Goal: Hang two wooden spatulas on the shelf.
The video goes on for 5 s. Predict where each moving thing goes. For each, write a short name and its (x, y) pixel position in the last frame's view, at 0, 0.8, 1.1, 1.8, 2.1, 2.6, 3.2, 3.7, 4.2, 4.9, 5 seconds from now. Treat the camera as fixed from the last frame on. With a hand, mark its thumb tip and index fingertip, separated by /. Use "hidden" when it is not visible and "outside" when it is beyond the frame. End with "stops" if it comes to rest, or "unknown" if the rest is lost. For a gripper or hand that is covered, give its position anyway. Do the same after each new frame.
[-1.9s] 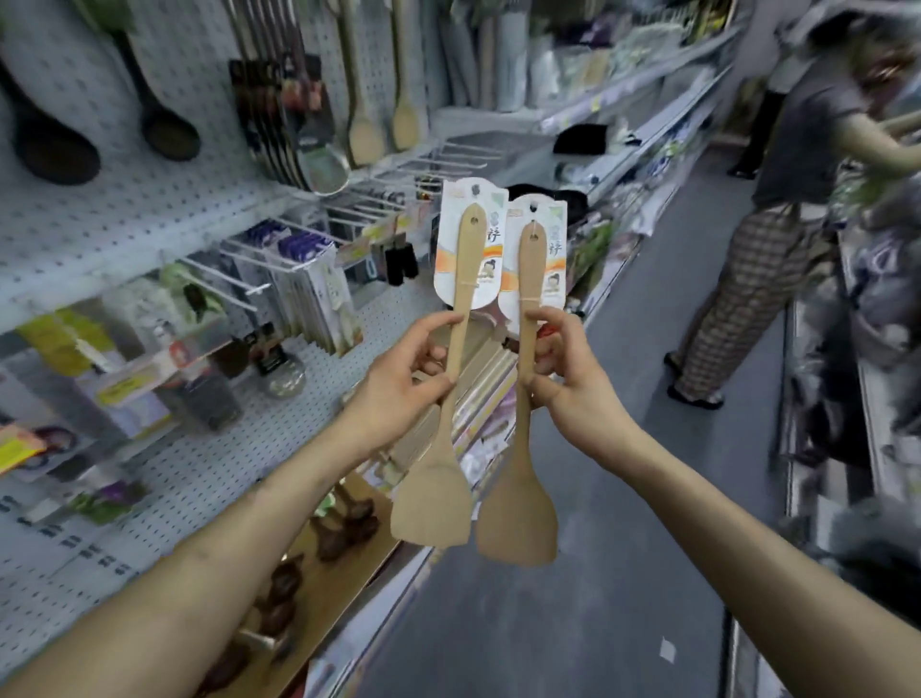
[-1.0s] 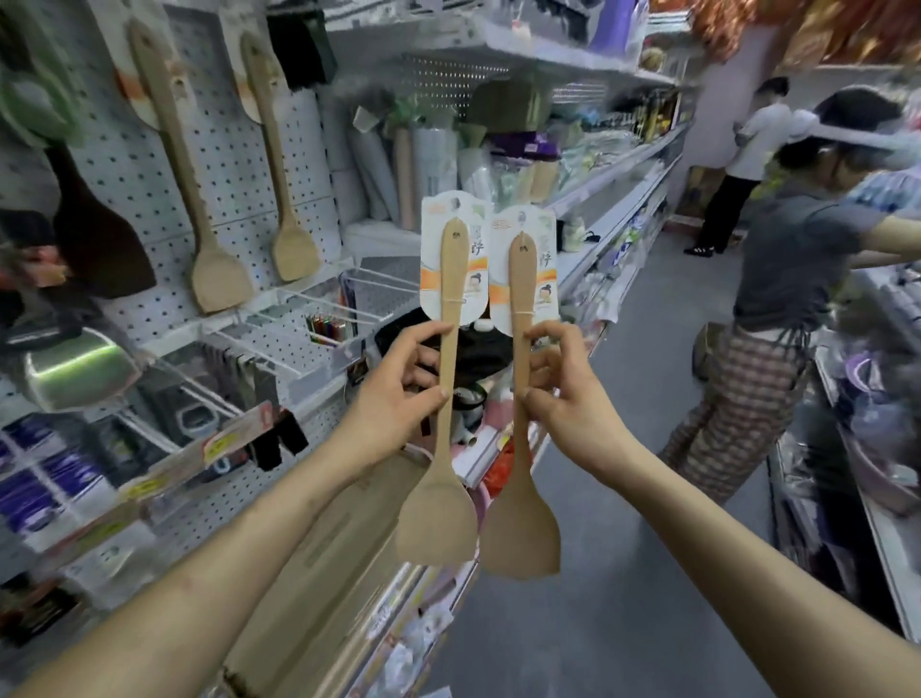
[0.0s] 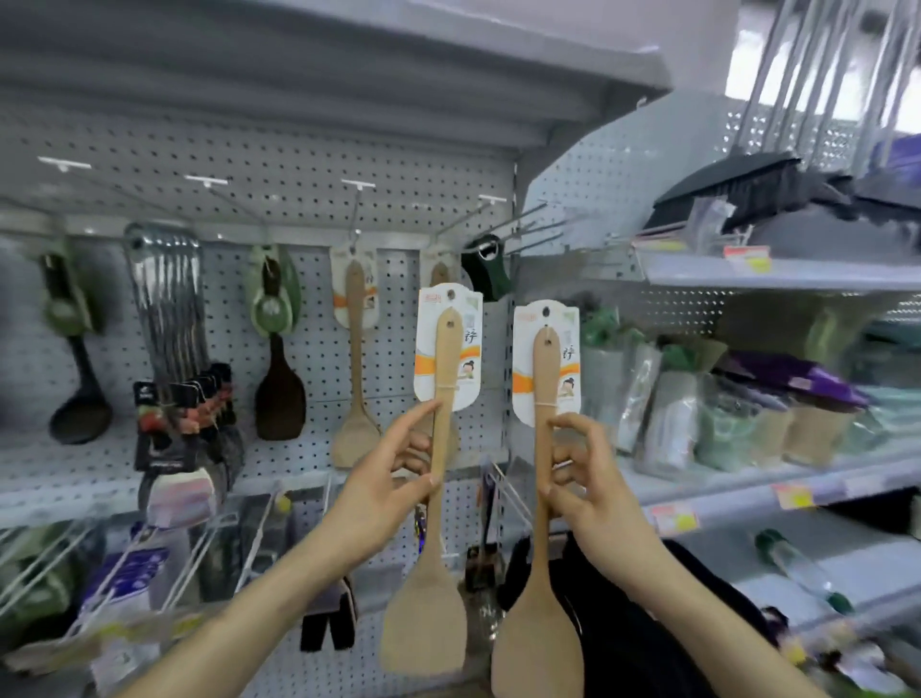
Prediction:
light wooden spatula with card label: (437, 482) (400, 433) (392, 430) (386, 430) (371, 427) (380, 435) (368, 409) (362, 405) (359, 381) (355, 358) (355, 359)
darker wooden spatula with card label: (543, 504) (494, 422) (488, 417) (444, 365) (441, 360) stops
left hand: (439, 473)/(437, 401) (394, 429)/(390, 362) (386, 424)/(382, 356) (379, 434)/(376, 371) (364, 435)/(362, 373) (374, 438)/(366, 373) (358, 424)/(350, 355) (356, 408)/(351, 344) (354, 391)/(352, 335) (349, 379)/(353, 326) (351, 381)/(350, 330)
right hand: (551, 485)/(552, 427) (497, 407)/(502, 337) (490, 401)/(496, 332) (455, 367)/(452, 319) (452, 364)/(450, 320) (440, 338)/(450, 315) (383, 312)/(375, 257) (380, 309)/(373, 260) (375, 307)/(369, 268) (386, 311)/(374, 280) (393, 317)/(379, 288)

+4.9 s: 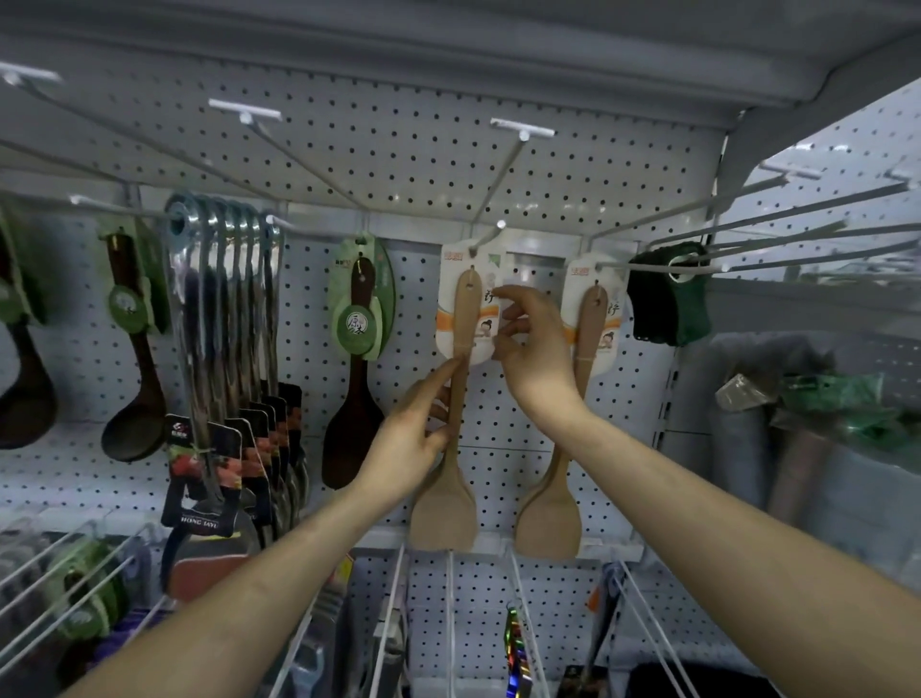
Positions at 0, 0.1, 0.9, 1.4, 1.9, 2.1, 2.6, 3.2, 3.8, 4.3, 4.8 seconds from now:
right hand: (508, 342)/(497, 296) (517, 353)/(502, 309) outside unknown

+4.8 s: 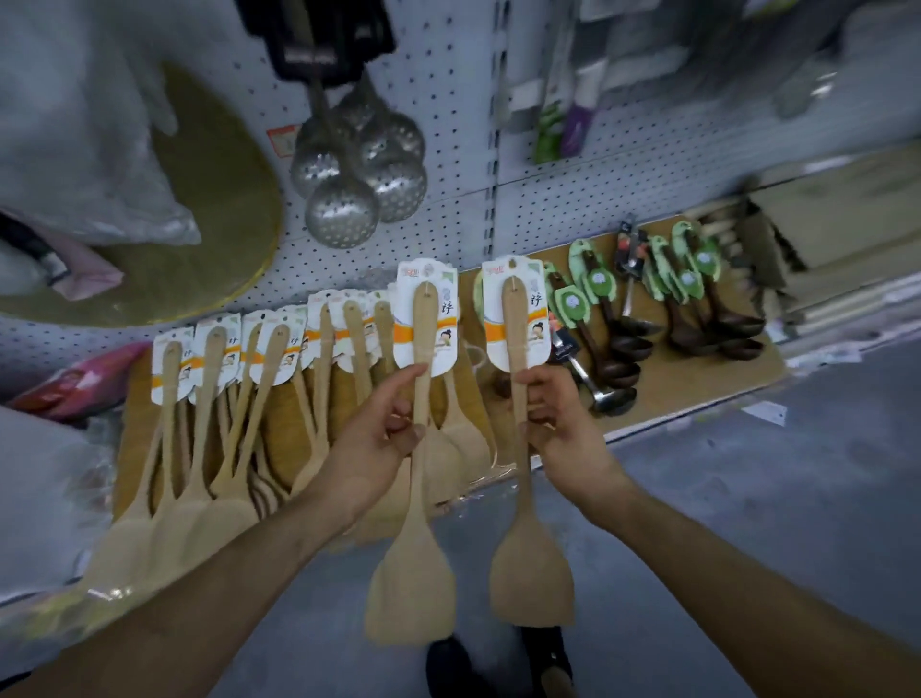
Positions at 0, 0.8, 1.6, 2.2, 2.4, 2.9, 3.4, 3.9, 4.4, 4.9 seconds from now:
light wooden spatula with card label: (419, 453) outside outside outside outside outside outside outside outside outside

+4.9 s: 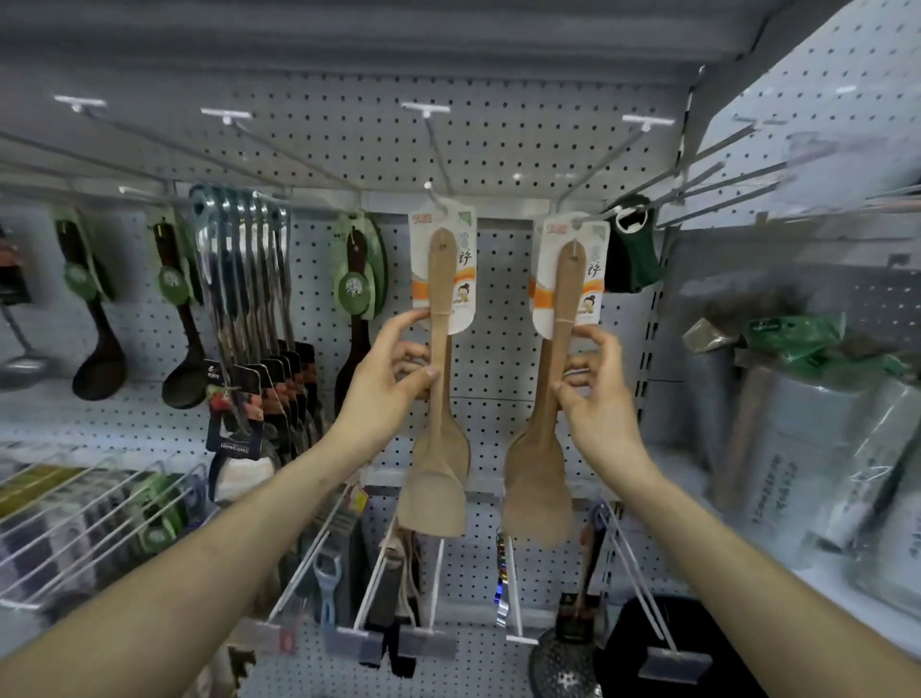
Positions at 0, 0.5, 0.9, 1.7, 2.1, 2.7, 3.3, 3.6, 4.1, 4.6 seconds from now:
light wooden spatula with card label: (437, 377) (444, 354) (443, 371) stops
darker wooden spatula with card label: (554, 386) (549, 358) (546, 366) stops
left hand: (435, 367)/(429, 309) (435, 353)/(433, 306) (431, 360)/(424, 311) outside unknown
right hand: (562, 382)/(573, 330) (555, 362)/(565, 324) (559, 371)/(571, 332) outside unknown

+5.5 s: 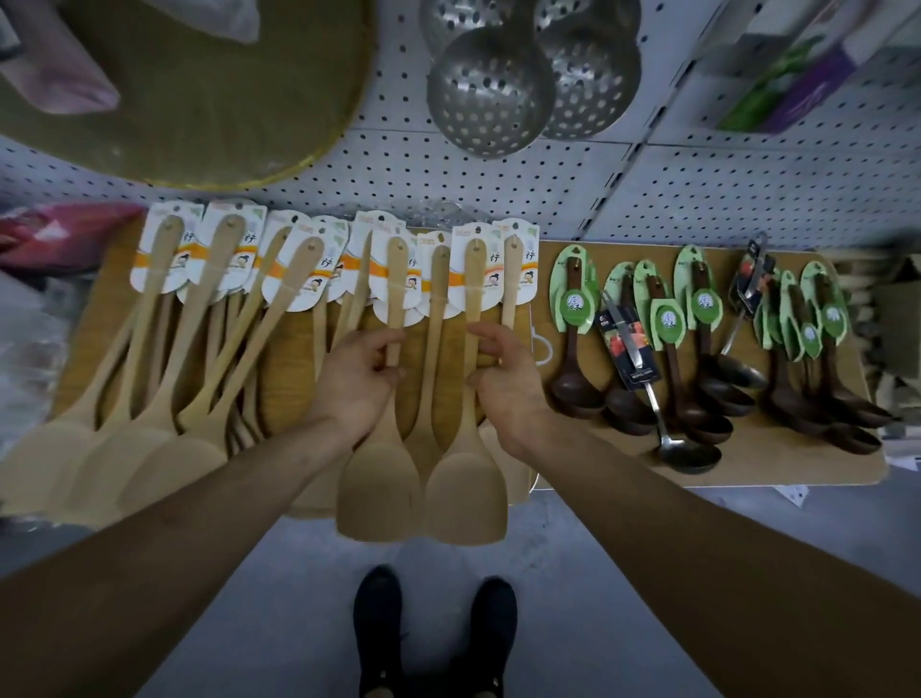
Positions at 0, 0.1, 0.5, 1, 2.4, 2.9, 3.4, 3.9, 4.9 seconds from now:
light wooden spatula with card label: (390, 381) (386, 398) (511, 466) hidden hidden hidden hidden hidden hidden
light wooden spatula with card label: (471, 384) (483, 400) (665, 531) hidden hidden hidden hidden hidden hidden
left hand: (393, 367)/(403, 333) (387, 376)/(401, 347) (500, 445)/(539, 407) unknown
right hand: (485, 384)/(471, 329) (495, 401)/(483, 342) (652, 519)/(662, 440) unknown

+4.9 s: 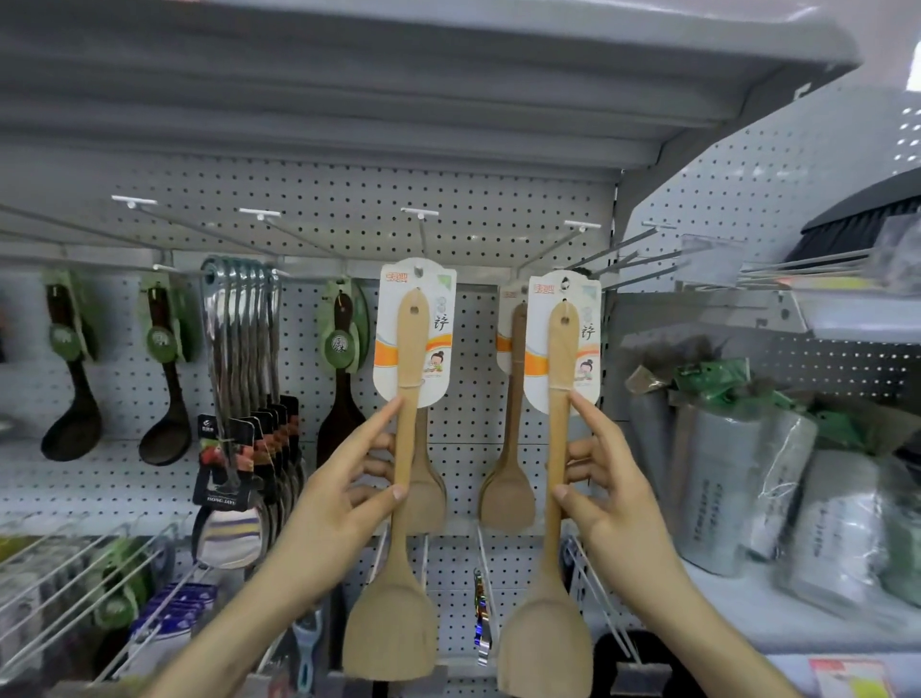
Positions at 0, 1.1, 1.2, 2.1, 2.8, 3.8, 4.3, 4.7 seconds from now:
light wooden spatula with card label: (401, 478) (421, 402) (423, 400) (410, 421) hidden hidden hidden hidden
light wooden spatula with card label: (555, 496) (511, 407) (513, 405) (502, 449) hidden hidden hidden hidden
left hand: (401, 484)/(393, 401) (415, 420)/(407, 362) (417, 420)/(409, 364) (125, 673)/(92, 594) unknown
right hand: (562, 489)/(572, 399) (521, 425)/(527, 366) (524, 427)/(530, 367) (227, 624)/(222, 537) unknown

